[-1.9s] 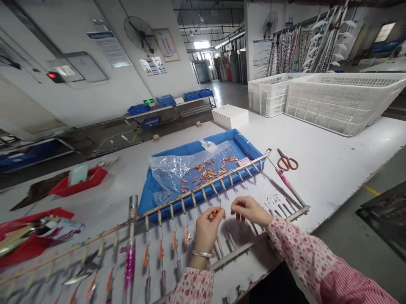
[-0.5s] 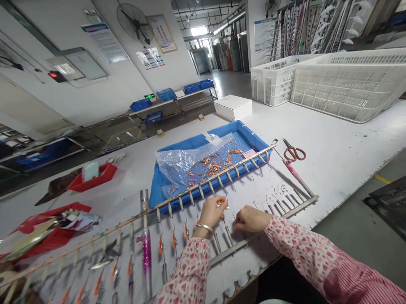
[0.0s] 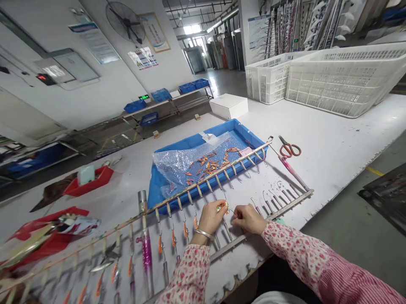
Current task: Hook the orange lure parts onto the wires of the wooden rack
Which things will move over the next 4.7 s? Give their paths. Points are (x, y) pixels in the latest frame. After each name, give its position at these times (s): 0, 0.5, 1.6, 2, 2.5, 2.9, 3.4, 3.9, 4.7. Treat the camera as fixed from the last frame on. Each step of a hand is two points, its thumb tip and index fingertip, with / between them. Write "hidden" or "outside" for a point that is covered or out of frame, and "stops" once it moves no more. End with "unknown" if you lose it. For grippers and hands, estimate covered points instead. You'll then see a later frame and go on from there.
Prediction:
handful of orange lure parts: (219, 208) (220, 206) (222, 194) (224, 193) (228, 193) (229, 199) stops
orange lure part: hidden hidden (226, 190) (228, 189) (234, 195) (236, 200) stops
left hand: (226, 206)/(229, 209) (228, 204)/(228, 202) (227, 192)/(228, 190) (231, 192)/(232, 190) (234, 193)/(235, 197) (236, 199)/(237, 204) stops
right hand: (234, 222)/(235, 221) (235, 218)/(233, 223) (227, 178)/(223, 178) (225, 178)/(222, 177) (245, 216)/(248, 216) (244, 213)/(245, 210) stops

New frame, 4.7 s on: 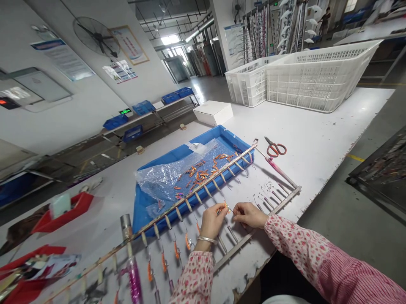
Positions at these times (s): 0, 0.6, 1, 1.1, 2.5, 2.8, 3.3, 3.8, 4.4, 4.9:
handful of orange lure parts: (219, 211) (220, 211) (218, 197) (218, 196) (223, 196) (228, 195) (232, 201) (231, 201) (233, 200) (229, 191)
orange lure part: hidden (227, 205) (223, 193) (225, 191) (230, 198) (234, 197) (238, 201) stops
left hand: (227, 208)/(229, 212) (222, 200)/(227, 203) (227, 193)/(226, 194) (227, 191)/(226, 193) (230, 193)/(230, 195) (235, 193)/(236, 200) (237, 199)/(238, 206) (237, 198)/(238, 204) (242, 201)/(240, 193) (235, 189)/(236, 187)
right hand: (235, 221)/(235, 218) (229, 207)/(232, 208) (230, 179)/(228, 182) (225, 179)/(220, 180) (228, 180)/(226, 180) (248, 214)/(246, 213) (245, 215)/(246, 210) (244, 216)/(246, 212) (239, 194)/(239, 198) (238, 173)/(238, 176)

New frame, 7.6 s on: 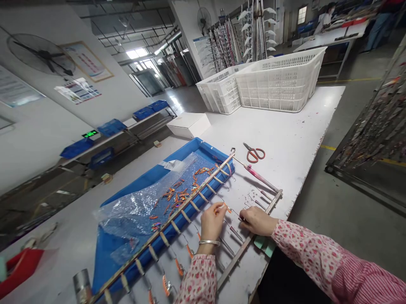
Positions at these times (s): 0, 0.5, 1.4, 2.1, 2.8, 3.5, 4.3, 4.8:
handful of orange lure parts: (217, 209) (216, 215) (215, 199) (217, 199) (226, 198) (232, 202) (228, 201) (221, 198)
orange lure part: hidden (218, 212) (221, 197) (224, 199) (232, 200) (238, 204) (237, 205) (236, 198)
left hand: (226, 206)/(225, 206) (212, 205)/(211, 202) (222, 195)/(223, 195) (223, 194)/(224, 197) (231, 196)/(232, 204) (236, 200)/(237, 208) (234, 199)/(234, 205) (227, 192)/(228, 192)
right hand: (242, 224)/(243, 222) (220, 219)/(226, 220) (218, 184)/(215, 185) (218, 185)/(214, 184) (248, 213)/(245, 211) (245, 212)/(244, 209) (249, 216)/(247, 208) (254, 213)/(252, 213)

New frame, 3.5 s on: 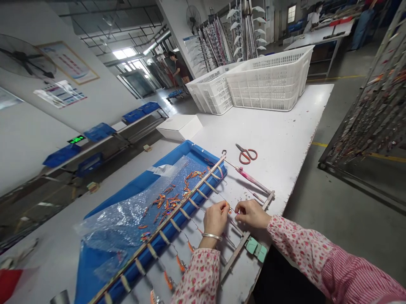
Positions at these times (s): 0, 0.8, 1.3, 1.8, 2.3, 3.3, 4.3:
handful of orange lure parts: (223, 208) (219, 207) (211, 204) (218, 208) (206, 197) (211, 196) (213, 197)
orange lure part: hidden hidden hidden (219, 201) (211, 192) (220, 193) (221, 197)
left hand: (227, 206)/(229, 213) (225, 204)/(226, 211) (217, 198)/(218, 197) (214, 198)/(215, 193) (216, 191)/(217, 194) (221, 191)/(220, 191) (220, 193)/(221, 193)
right hand: (237, 217)/(236, 214) (240, 221)/(239, 212) (246, 218)/(244, 217) (220, 209)/(225, 214) (223, 172)/(223, 175) (217, 172)/(216, 172) (218, 182)/(211, 183)

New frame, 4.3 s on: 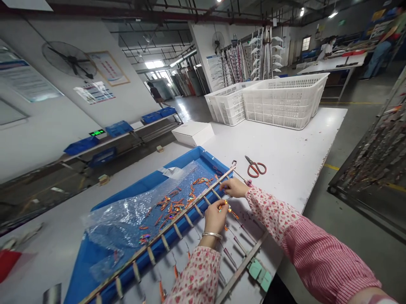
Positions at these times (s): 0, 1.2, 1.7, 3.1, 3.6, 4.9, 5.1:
handful of orange lure parts: (221, 207) (228, 204) (233, 208) (221, 203) hidden hidden hidden
orange lure part: (228, 208) (234, 203) (240, 207) (243, 207) hidden hidden hidden
left hand: (228, 204)/(229, 204) (234, 202)/(236, 207) (239, 207)/(241, 214) (228, 201)/(227, 199) (244, 205)/(240, 211) (222, 193)/(228, 186) (226, 189)/(229, 189)
right hand: (226, 192)/(219, 192) (252, 225)/(255, 220) (252, 219)/(247, 219) (249, 217)/(251, 213) (230, 189)/(230, 192) (255, 169)/(258, 167) (254, 172)/(256, 167)

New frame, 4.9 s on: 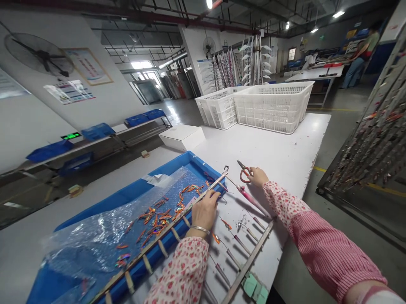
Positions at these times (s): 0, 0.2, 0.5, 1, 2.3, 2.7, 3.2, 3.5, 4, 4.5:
red-handled scissors: (245, 171) (244, 171) (246, 174) (246, 195) (227, 201) (225, 201) (227, 203) (227, 203) (228, 204) (244, 200)
left hand: (214, 203)/(220, 195) (218, 197)/(221, 197) (220, 194)/(219, 193) (212, 197)/(218, 191) (206, 200)/(213, 200) (205, 200)/(213, 196) (207, 200)/(214, 193) (207, 200)/(212, 194) (207, 200)/(207, 185) (211, 196)/(213, 195)
right hand: (248, 175)/(250, 172) (247, 178)/(248, 172) (252, 180)/(254, 179) (250, 207)/(247, 203) (230, 208)/(231, 209) (229, 208)/(232, 211) (228, 204)/(232, 214) (230, 202)/(231, 215) (232, 201)/(234, 219) (240, 205)/(242, 206)

